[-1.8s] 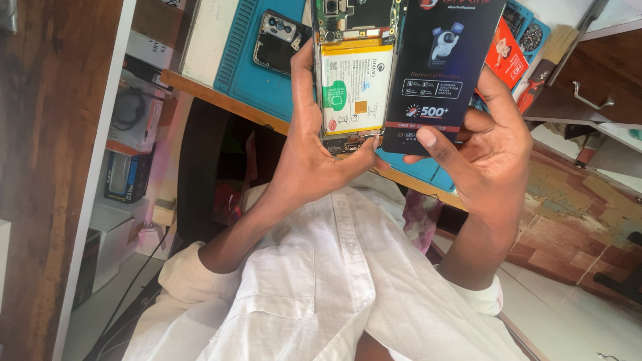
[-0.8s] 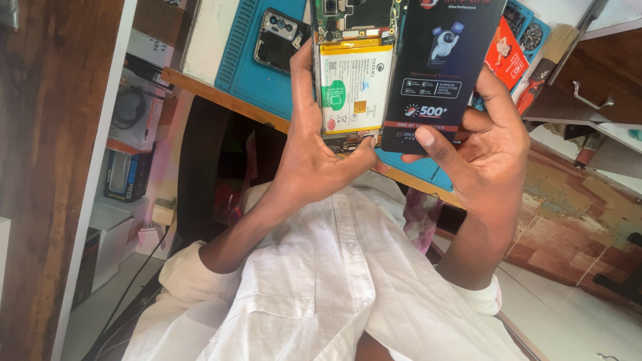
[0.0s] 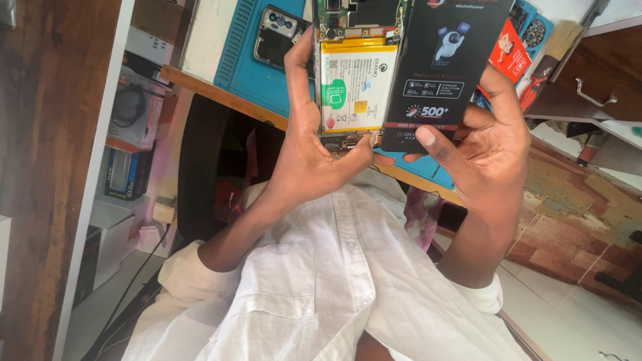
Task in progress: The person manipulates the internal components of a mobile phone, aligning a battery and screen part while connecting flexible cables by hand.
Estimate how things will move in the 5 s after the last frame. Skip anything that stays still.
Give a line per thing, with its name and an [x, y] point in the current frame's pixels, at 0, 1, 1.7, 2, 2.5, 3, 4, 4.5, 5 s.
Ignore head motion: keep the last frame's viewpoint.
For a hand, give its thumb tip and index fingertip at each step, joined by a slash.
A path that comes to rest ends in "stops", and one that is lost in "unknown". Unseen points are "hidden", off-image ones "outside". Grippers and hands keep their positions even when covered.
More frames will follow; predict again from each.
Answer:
opened phone body with yellow-edged battery: [358, 60] [357, 59] [362, 62] [361, 62] [362, 65] [379, 83] [353, 103] stops
black replacement screen with printed film: [445, 57] [445, 55] [445, 60] [445, 59] [446, 61] [454, 82] [429, 100] stops
left hand: [367, 136]/[312, 27] [374, 147]/[311, 33] [372, 144]/[315, 36] [373, 143]/[315, 38] [376, 139]/[319, 38] [385, 158]/[336, 58] [379, 95]/[357, 65] stops
right hand: [421, 127]/[460, 67] [424, 128]/[463, 69] [423, 129]/[464, 71] [423, 129]/[464, 71] [424, 129]/[463, 72] [444, 116]/[461, 67] [413, 120]/[442, 76] stops

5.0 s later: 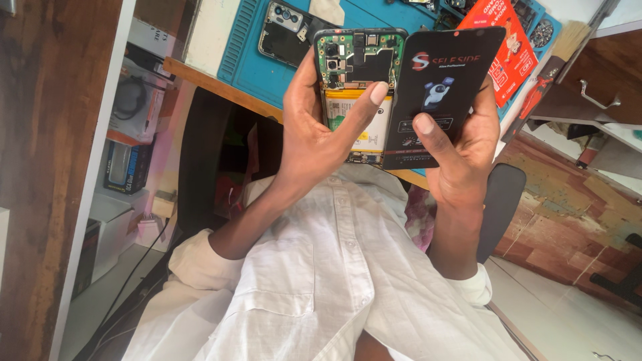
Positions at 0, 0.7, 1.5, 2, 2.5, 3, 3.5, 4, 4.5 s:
opened phone body with yellow-edged battery: [358, 97] [354, 95] [356, 101] [301, 92] [338, 91] [364, 92] [366, 84] [361, 86] [364, 89]
black replacement screen with printed film: [437, 98] [431, 98] [417, 94] [359, 76] [382, 73] [399, 73] [405, 77] stops
red printed packet: [509, 47] [509, 47] [509, 47] [498, 59] [431, 90] stops
left hand: [382, 91]/[366, 65] [381, 85]/[362, 60] [390, 96]/[367, 50] [326, 78]/[298, 38] [357, 68]/[331, 47] [336, 56]/[349, 47] [339, 72]/[358, 70] [337, 82]/[348, 81] [344, 105]/[350, 79]
right hand: [419, 119]/[451, 74] [414, 119]/[444, 77] [424, 107]/[431, 84] [506, 62]/[528, 47] [439, 75]/[440, 64] [419, 93]/[429, 66] [346, 125]/[367, 71] [343, 126]/[351, 80] [342, 125]/[351, 80]

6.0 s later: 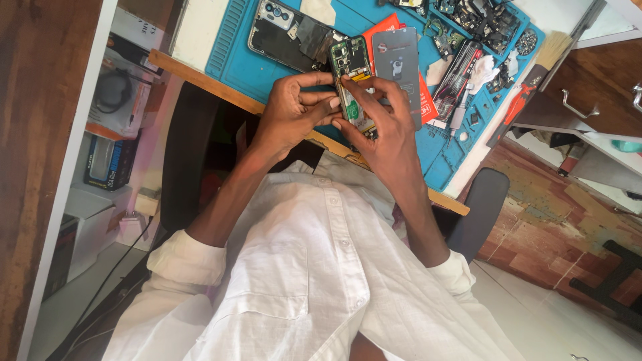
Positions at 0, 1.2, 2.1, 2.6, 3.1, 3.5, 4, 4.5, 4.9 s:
left hand: [337, 101]/[342, 78] [336, 102]/[341, 77] [336, 102]/[341, 77] [336, 103]/[341, 76] [335, 103]/[340, 76] [336, 103]/[340, 77] [339, 101]/[341, 77] [336, 89]/[332, 76] [341, 91]/[333, 68]
right hand: [334, 125]/[345, 79] [333, 128]/[344, 80] [334, 128]/[345, 81] [333, 127]/[345, 81] [333, 127]/[345, 82] [333, 128]/[346, 81] [333, 126]/[346, 81] [418, 99]/[429, 76] [403, 108]/[421, 76]

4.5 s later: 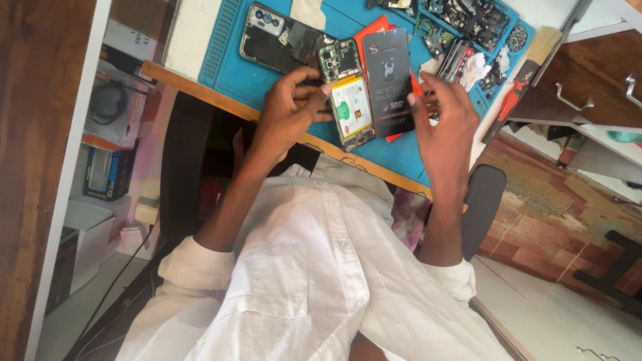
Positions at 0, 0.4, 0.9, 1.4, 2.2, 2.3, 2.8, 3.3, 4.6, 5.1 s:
left hand: [331, 88]/[327, 76] [336, 90]/[327, 68] [335, 82]/[326, 66] [334, 83]/[328, 67] [335, 86]/[328, 68] [337, 87]/[329, 69] [343, 92]/[324, 63] [349, 101]/[325, 36] stops
right hand: [412, 96]/[422, 73] [397, 105]/[414, 73] [399, 105]/[413, 73] [399, 109]/[417, 77] [401, 115]/[418, 81] [401, 114]/[417, 80] [384, 134]/[389, 110] [362, 172]/[371, 140] [353, 176]/[369, 137] [353, 173]/[371, 135]

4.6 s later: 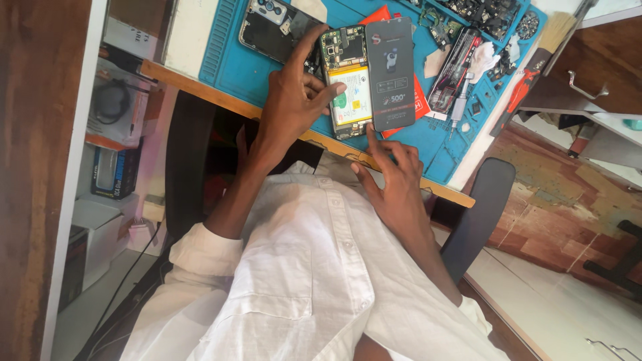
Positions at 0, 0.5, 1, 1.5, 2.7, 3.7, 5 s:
left hand: [345, 90]/[320, 28] [346, 90]/[321, 28] [339, 70]/[324, 28] [340, 68]/[361, 56] [342, 56]/[361, 38] [348, 60]/[357, 25] [360, 59]/[360, 22]

